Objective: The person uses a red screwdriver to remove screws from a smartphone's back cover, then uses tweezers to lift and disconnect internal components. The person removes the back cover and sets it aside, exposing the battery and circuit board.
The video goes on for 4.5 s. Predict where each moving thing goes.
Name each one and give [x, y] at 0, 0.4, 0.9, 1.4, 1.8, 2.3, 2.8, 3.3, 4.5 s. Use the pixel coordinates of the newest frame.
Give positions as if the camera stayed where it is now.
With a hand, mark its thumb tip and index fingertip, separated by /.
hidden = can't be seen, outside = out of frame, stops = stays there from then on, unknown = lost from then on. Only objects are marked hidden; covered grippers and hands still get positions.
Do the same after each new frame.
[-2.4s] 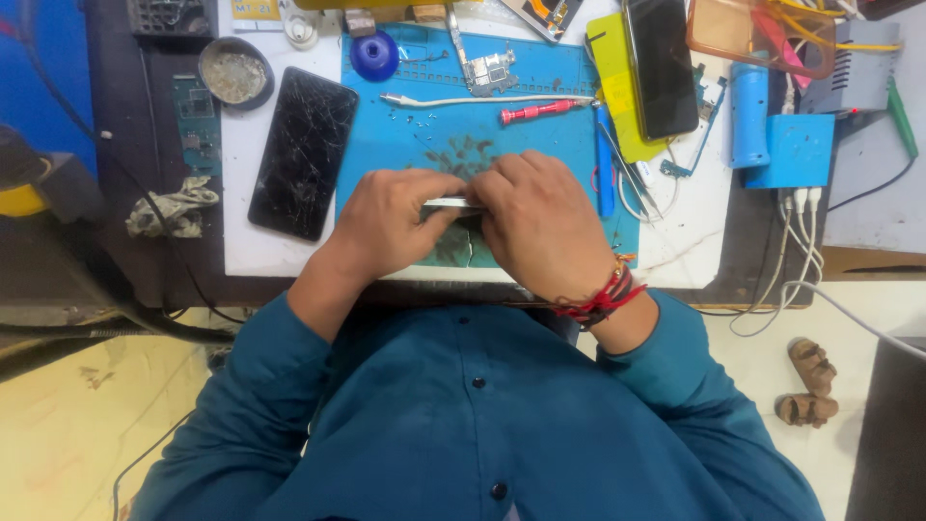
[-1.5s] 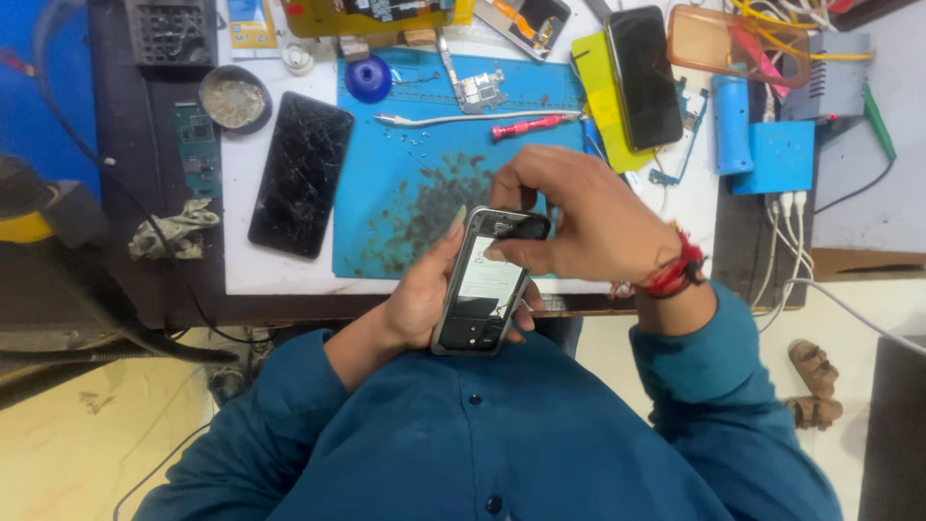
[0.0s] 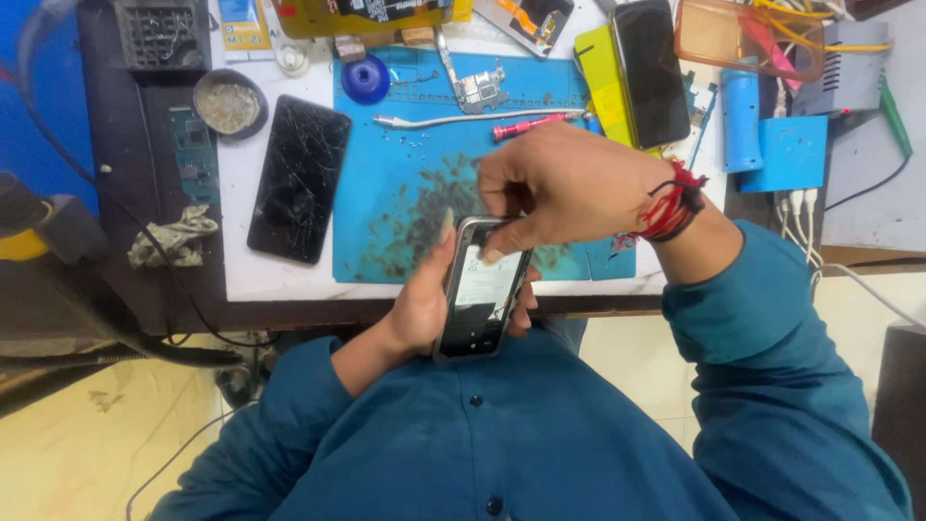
smartphone body with white battery: [482, 289] [484, 293] [479, 298] [487, 306] [512, 322] [493, 311] [467, 293] [459, 291] [443, 298]
silver phone back frame: [483, 287] [485, 290] [480, 292] [493, 299] [518, 319] [498, 302] [468, 290] [459, 288] [443, 298]
left hand: [440, 223]/[527, 256] [443, 231]/[528, 266] [424, 257]/[521, 262] [435, 311]/[530, 286] [468, 335]/[537, 304] [445, 307]/[532, 295] [412, 231]/[489, 223] [403, 214]/[498, 215] [374, 234]/[473, 237]
right hand: [495, 258]/[516, 215] [508, 260]/[540, 227] [507, 273]/[543, 244] [512, 304]/[551, 263] [539, 322]/[565, 292] [525, 304]/[564, 271] [487, 266]/[512, 251] [478, 266]/[501, 267] [496, 349]/[502, 352]

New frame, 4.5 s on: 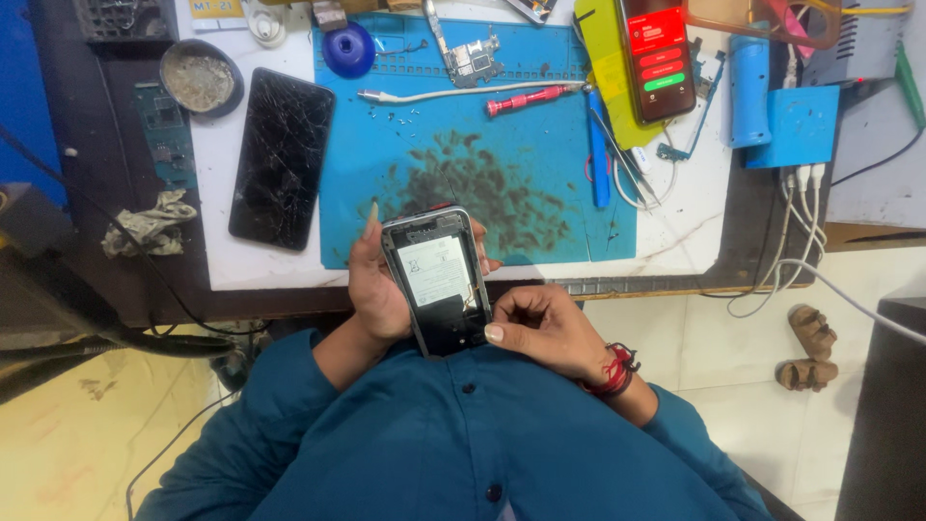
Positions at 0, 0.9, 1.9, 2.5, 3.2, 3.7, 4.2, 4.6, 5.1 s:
smartphone body with white battery: [437, 282] [410, 213] [495, 233] [497, 227] [499, 236] [507, 259] [514, 255] [482, 265] [478, 257]
silver phone back frame: [437, 282] [410, 213] [515, 243] [533, 255] [539, 253] [547, 226] [520, 270] [490, 265] [487, 260]
left hand: [363, 218]/[467, 219] [288, 217]/[386, 144] [500, 289]/[485, 181] [510, 294]/[475, 171] [508, 294]/[465, 181] [505, 312]/[484, 203] [507, 295]/[517, 212] [473, 265]/[530, 248] [465, 250]/[527, 243]
right hand: [492, 333]/[498, 336] [487, 250]/[477, 239] [568, 188]/[554, 164] [573, 219]/[575, 192] [577, 233]/[576, 209] [573, 245]/[589, 209] [552, 161]/[570, 172] [539, 121]/[545, 165] [538, 113]/[537, 169]

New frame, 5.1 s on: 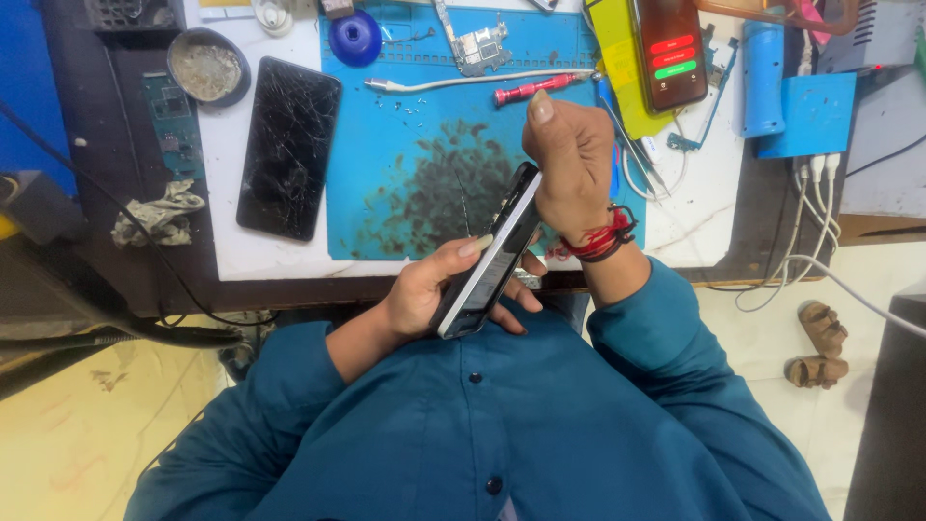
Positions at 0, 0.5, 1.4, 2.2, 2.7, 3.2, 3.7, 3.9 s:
smartphone body with white battery: [485, 249] [481, 250] [433, 214] [419, 201] stops
silver phone back frame: [493, 252] [501, 261] [451, 198] [443, 190] [448, 195] [457, 202] [461, 201] [451, 207]
left hand: [471, 242]/[534, 236] [466, 240]/[533, 240] [386, 182]/[429, 134] [415, 230]/[434, 157] [426, 236]/[413, 155] [429, 243]/[413, 157] [417, 245]/[393, 148] [429, 241]/[390, 144]
right hand: [545, 102]/[544, 160] [549, 111]/[546, 166] [463, 236]/[477, 196] [459, 233]/[446, 191] [458, 238]/[451, 196] [473, 227]/[469, 200] [465, 240]/[458, 219] [464, 262]/[463, 242]

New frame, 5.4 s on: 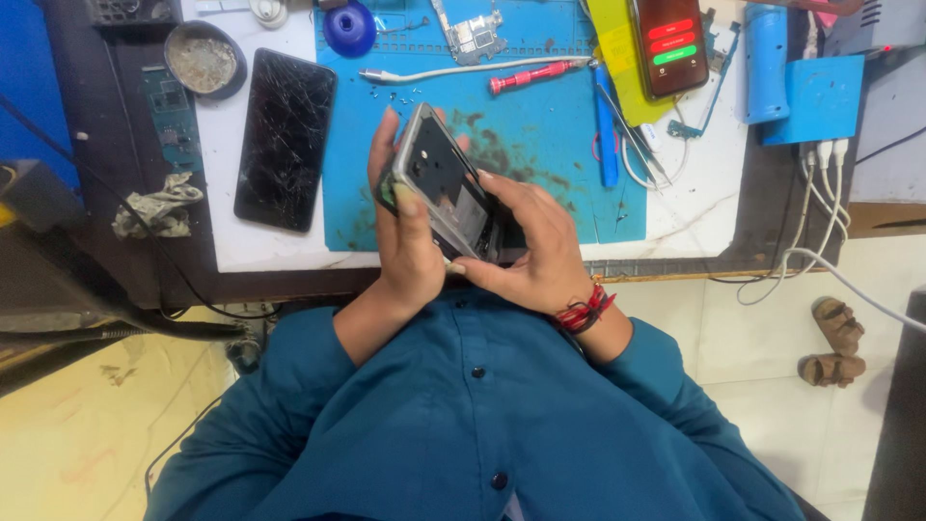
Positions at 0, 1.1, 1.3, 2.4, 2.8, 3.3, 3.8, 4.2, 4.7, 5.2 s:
silver phone back frame: [449, 191] [454, 191] [456, 192] [481, 171] [528, 107] [526, 112] stops
left hand: [405, 202]/[392, 120] [387, 159]/[424, 114] [391, 159]/[426, 113] [421, 153]/[418, 109] [407, 154]/[424, 119] [403, 153]/[425, 120] [402, 153]/[426, 118] [403, 152]/[427, 117] [404, 151]/[428, 116] [388, 153]/[424, 121]
right hand: [457, 268]/[482, 174] [451, 259]/[486, 167] [451, 263]/[481, 172] [465, 229]/[501, 156] [513, 160]/[561, 96] [641, 107]/[722, 62] [629, 106]/[715, 52] [628, 106]/[717, 51] [626, 102]/[708, 54] [509, 190]/[559, 119]

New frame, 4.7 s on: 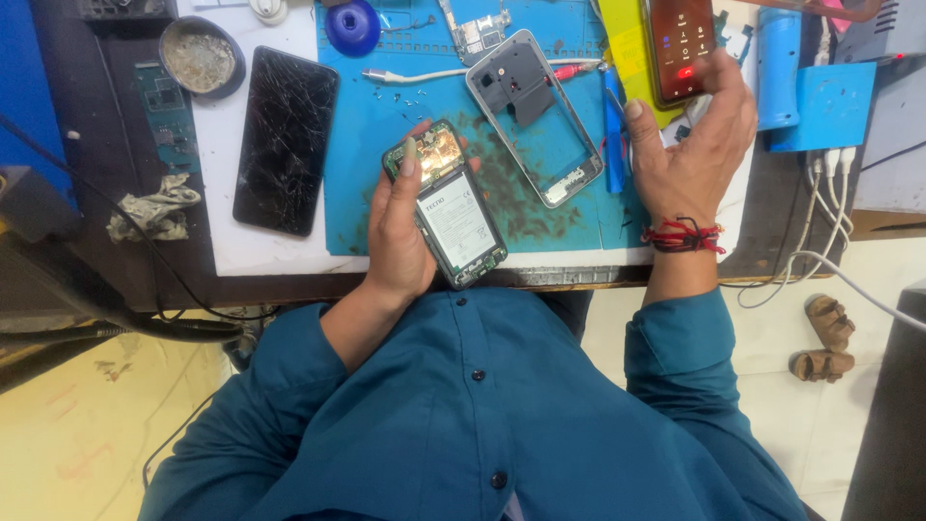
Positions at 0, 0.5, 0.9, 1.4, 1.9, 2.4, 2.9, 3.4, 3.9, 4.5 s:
silver phone back frame: [535, 117] [529, 120] [543, 90] stops
left hand: [408, 158]/[432, 121] [392, 159]/[428, 125] [377, 157]/[436, 134] [361, 157]/[433, 134] [358, 159]/[437, 137] [443, 174]/[455, 150] [403, 165]/[467, 151] [390, 156]/[466, 143] stops
right hand: [634, 108]/[720, 61] [514, 197]/[567, 127] [519, 162]/[558, 114] [472, 237]/[498, 184] [465, 238]/[489, 186] [469, 234]/[491, 183] [481, 214]/[504, 176] [485, 200]/[495, 185] [478, 194]/[490, 187] [479, 195]/[488, 181]

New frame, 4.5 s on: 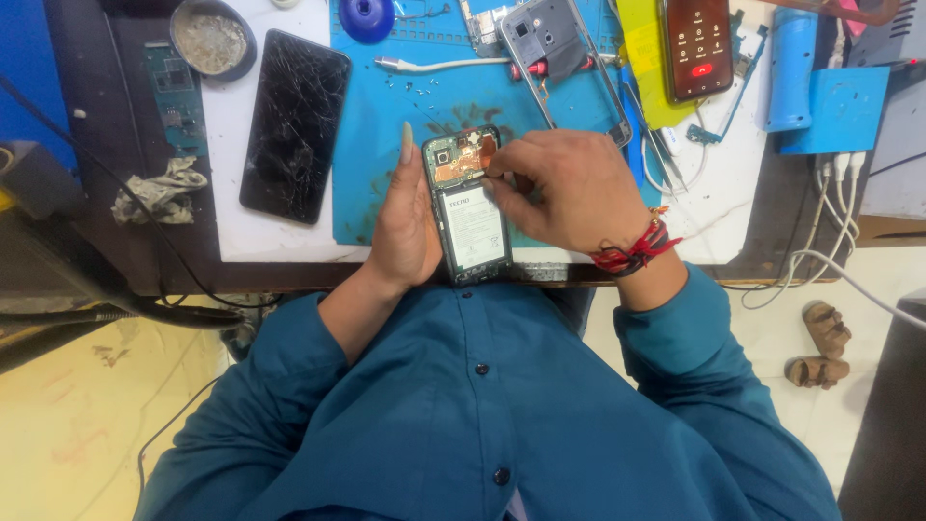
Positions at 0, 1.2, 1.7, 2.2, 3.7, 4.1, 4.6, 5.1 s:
right hand: [490, 187]/[500, 174] [496, 191]/[503, 175] [494, 187]/[503, 171] [493, 181]/[499, 166] [491, 187]/[507, 174] [493, 194]/[500, 179] [510, 199]/[502, 170] [504, 212]/[494, 172]

